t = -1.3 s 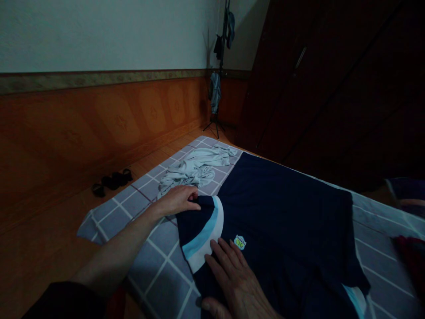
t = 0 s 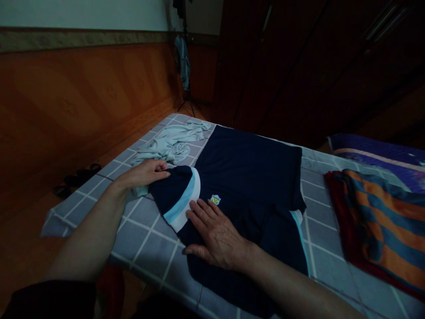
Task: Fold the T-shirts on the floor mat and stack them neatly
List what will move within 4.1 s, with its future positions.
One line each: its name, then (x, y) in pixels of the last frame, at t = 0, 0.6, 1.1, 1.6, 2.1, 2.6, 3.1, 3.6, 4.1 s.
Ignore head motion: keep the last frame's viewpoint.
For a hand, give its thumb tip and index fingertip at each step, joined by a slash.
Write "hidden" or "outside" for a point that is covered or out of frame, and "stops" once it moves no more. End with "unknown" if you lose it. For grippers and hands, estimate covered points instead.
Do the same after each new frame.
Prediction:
navy T-shirt with light blue and white trim: (242, 199) (239, 199) (244, 192) stops
left hand: (171, 176)/(164, 176) (169, 180)/(166, 180) (172, 174)/(170, 174) (181, 181)/(181, 180) (204, 221)/(216, 216) (184, 201)/(185, 195) (184, 201)/(186, 193) (178, 204)/(190, 194) (195, 199)/(201, 179)
right hand: (185, 257)/(186, 213) (175, 203)/(179, 176) (174, 203)/(181, 174) (188, 195)/(185, 178) (203, 179)/(205, 179) (204, 179)/(204, 177) (209, 173)/(207, 168) (207, 179)/(203, 168) (204, 179)/(200, 167)

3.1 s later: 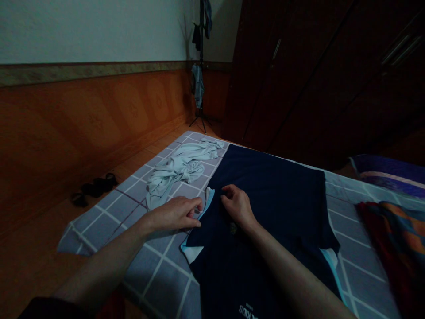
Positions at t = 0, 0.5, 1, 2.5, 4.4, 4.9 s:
navy T-shirt with light blue and white trim: (267, 222) (267, 221) (267, 221) (264, 237) (284, 221) (275, 216)
left hand: (199, 228)/(201, 218) (193, 231)/(206, 219) (211, 226)/(217, 204) (187, 277)/(215, 277) (241, 177)/(247, 171) (242, 172)/(240, 167)
right hand: (224, 196)/(222, 190) (222, 202)/(218, 190) (220, 203)/(215, 189) outside (340, 209)/(333, 204) unknown

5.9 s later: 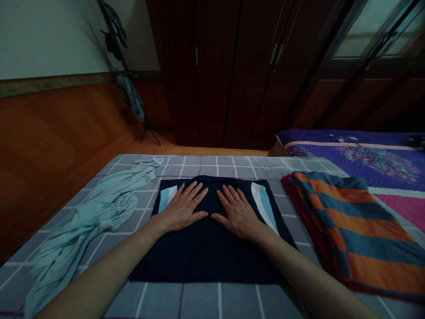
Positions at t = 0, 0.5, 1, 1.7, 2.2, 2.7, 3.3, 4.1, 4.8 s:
navy T-shirt with light blue and white trim: (211, 229) (214, 227) (214, 227) (214, 227) (211, 229) (204, 239) (180, 219) (173, 226) (175, 230)
left hand: (206, 214)/(208, 191) (197, 209)/(199, 186) (211, 262)/(218, 225) (198, 268)/(203, 231) (200, 284)/(215, 251) (158, 236)/(167, 214) (139, 210)/(148, 203) (154, 228)/(159, 199) (156, 227)/(160, 204)
right hand: (211, 215)/(217, 193) (225, 203)/(233, 183) (225, 206)/(232, 184) (270, 253)/(277, 225) (282, 244)/(297, 252) (283, 239)/(288, 245) unknown

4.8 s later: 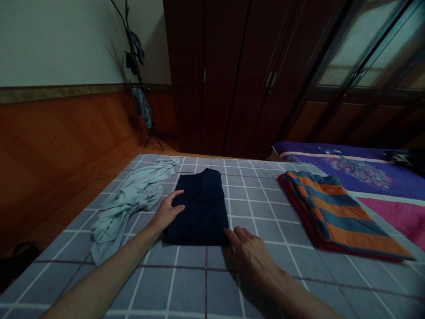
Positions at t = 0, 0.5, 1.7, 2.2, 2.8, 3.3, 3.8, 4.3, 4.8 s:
navy T-shirt with light blue and white trim: (199, 209) (232, 245) (247, 245) (244, 249) (244, 249) (244, 249) (244, 249) (248, 244) (262, 238)
left hand: (185, 205)/(184, 191) (201, 231)/(201, 206) (212, 209)/(214, 206) (254, 239)/(258, 216) (255, 240)/(260, 216) (245, 225)/(246, 203) (232, 202)/(228, 188) (224, 206)/(217, 207) (231, 204)/(225, 206)
right hand: (234, 246)/(227, 239) (296, 264)/(289, 269) (238, 297)/(223, 269) (237, 295)/(222, 274) (254, 312)/(243, 252) (248, 259)/(254, 220) (252, 260)/(255, 223) (283, 254)/(285, 257) (290, 265)/(292, 269)

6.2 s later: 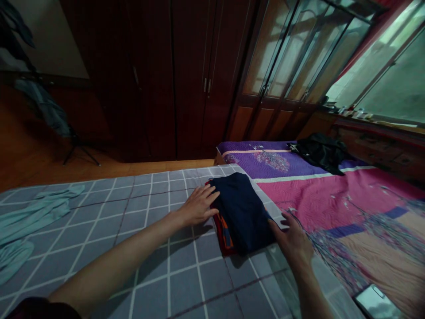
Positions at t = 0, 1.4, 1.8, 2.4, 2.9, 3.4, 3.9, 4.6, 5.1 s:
navy T-shirt with light blue and white trim: (243, 211) (221, 224) stops
pale blue-grey T-shirt: (23, 222) outside outside (50, 279) (27, 279) (3, 278) (21, 259) (123, 216) (94, 238)
left hand: (217, 213)/(220, 196) (11, 272)/(23, 276) (138, 298)/(146, 292) outside outside (59, 285)/(63, 289) (62, 279)/(72, 274) (203, 264)/(192, 223) outside
right hand: (268, 218)/(276, 214) (184, 234)/(187, 213) (136, 305)/(133, 288) (184, 231)/(187, 218) (185, 225)/(187, 216) (138, 273)/(130, 244) (147, 209)/(143, 217) (212, 178)/(209, 173) (224, 177)/(225, 178)

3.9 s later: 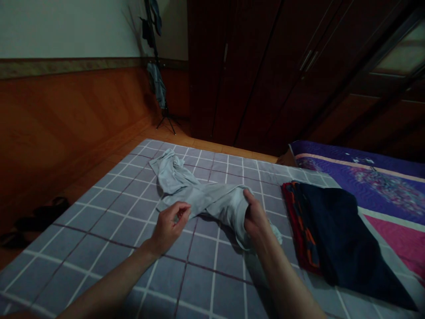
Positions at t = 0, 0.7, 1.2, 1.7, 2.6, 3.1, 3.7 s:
pale blue-grey T-shirt: (206, 197) (257, 195) (292, 214) (224, 213) (229, 216) (249, 146) (280, 37)
left hand: (190, 212)/(192, 211) (287, 266)/(277, 221) (171, 190)/(170, 191) (180, 207)/(181, 202) (185, 193)/(184, 197) unknown
right hand: (240, 189)/(234, 194) (348, 192)/(349, 185) (373, 198)/(375, 200) (266, 200)/(265, 194) (301, 198)/(297, 200) unknown

